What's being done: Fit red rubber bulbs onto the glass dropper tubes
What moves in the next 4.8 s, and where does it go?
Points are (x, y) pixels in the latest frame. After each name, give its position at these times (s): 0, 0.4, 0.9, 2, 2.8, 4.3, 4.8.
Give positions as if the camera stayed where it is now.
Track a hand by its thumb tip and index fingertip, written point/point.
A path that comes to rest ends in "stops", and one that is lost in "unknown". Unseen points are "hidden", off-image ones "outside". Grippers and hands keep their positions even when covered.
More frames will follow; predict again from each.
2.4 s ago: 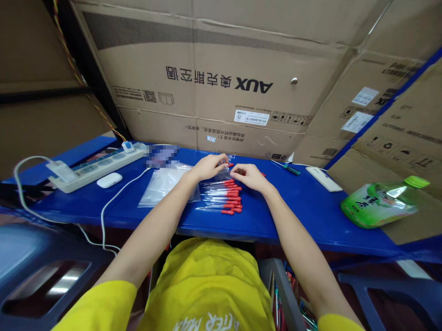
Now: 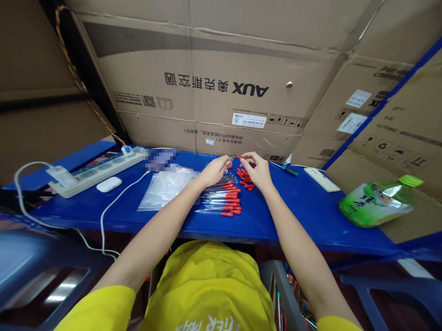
glass dropper with red bulb: (235, 157) (234, 159) (234, 161) (234, 166) stops
left hand: (231, 161)/(231, 168) (233, 162)/(230, 168) (233, 166)/(231, 170) (232, 169)/(229, 172) (233, 171)/(231, 173) (234, 166)/(232, 171) (234, 166)/(233, 171)
right hand: (241, 159)/(241, 159) (237, 162)/(236, 162) (237, 163)/(236, 164) (236, 167)/(235, 168) (236, 169)/(234, 169) (241, 164)/(241, 165) (241, 163)/(241, 164)

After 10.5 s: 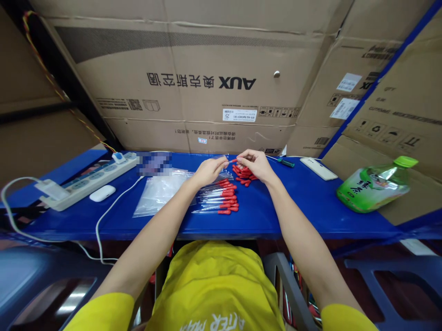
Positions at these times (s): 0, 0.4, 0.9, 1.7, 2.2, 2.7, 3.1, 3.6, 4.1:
glass dropper with red bulb: (232, 161) (232, 162) (232, 159) (231, 161) (231, 160) (232, 162) (232, 163) (232, 163) (220, 175)
left hand: (228, 164)/(227, 169) (229, 164)/(227, 170) (229, 162)/(227, 168) (228, 164)/(227, 168) (229, 163)/(227, 169) (230, 164)/(227, 172) (231, 165)/(228, 172) (232, 165)/(228, 172) (216, 156)/(216, 163)
right hand: (236, 160)/(238, 160) (235, 159)/(237, 161) (235, 158)/(236, 159) (235, 160)/(237, 161) (234, 159)/(236, 160) (235, 163)/(237, 161) (235, 163)/(237, 162) (233, 164)/(234, 162) (225, 175)/(226, 173)

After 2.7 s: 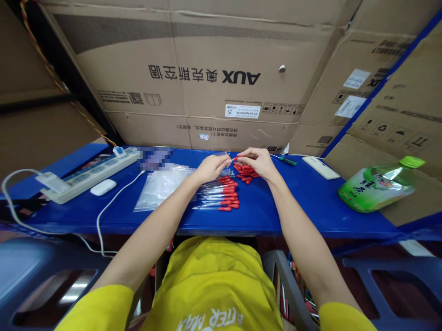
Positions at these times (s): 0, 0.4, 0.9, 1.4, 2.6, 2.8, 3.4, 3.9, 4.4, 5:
glass dropper with red bulb: (233, 159) (233, 159) (234, 160) (221, 172) hidden hidden hidden hidden hidden hidden
glass dropper with red bulb: hidden hidden hidden hidden (227, 173) (228, 171) (228, 155) (224, 158) stops
left hand: (232, 161)/(229, 169) (232, 161)/(229, 169) (233, 162)/(229, 169) (218, 153)/(217, 160) (223, 176)/(225, 173) (222, 175)/(224, 172) (224, 159)/(226, 159) (221, 156)/(224, 157) (223, 161)/(226, 163) (223, 160)/(225, 162)
right hand: (237, 160)/(238, 157) (237, 160)/(238, 159) (235, 161)/(236, 159) (226, 172)/(227, 170) (231, 174)/(233, 175) (232, 170)/(234, 171) (231, 161)/(229, 156) (228, 164)/(225, 162) (229, 165)/(227, 163) (229, 164)/(228, 166)

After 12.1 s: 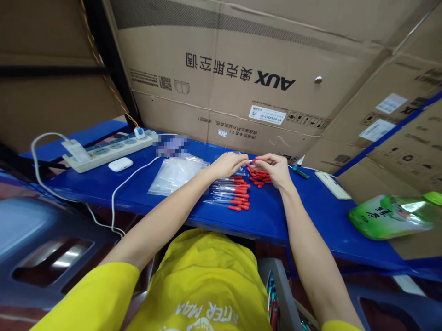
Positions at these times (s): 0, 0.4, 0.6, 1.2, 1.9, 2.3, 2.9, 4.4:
glass dropper with red bulb: (251, 162) (251, 161) (250, 162) (251, 159) (252, 159) (252, 159) (251, 155) (240, 152)
left hand: (250, 162)/(244, 168) (250, 162)/(243, 168) (250, 163)/(243, 169) (246, 161)/(244, 165) (247, 161)/(243, 166) (248, 161)/(243, 167) (248, 158)/(244, 162) (243, 139)/(245, 146)
right hand: (255, 162)/(256, 160) (254, 162)/(256, 161) (252, 163)/(252, 162) (259, 157)/(258, 157) (261, 158)/(259, 159) (261, 158)/(259, 159) (261, 154)/(258, 153) (246, 157)/(242, 166)

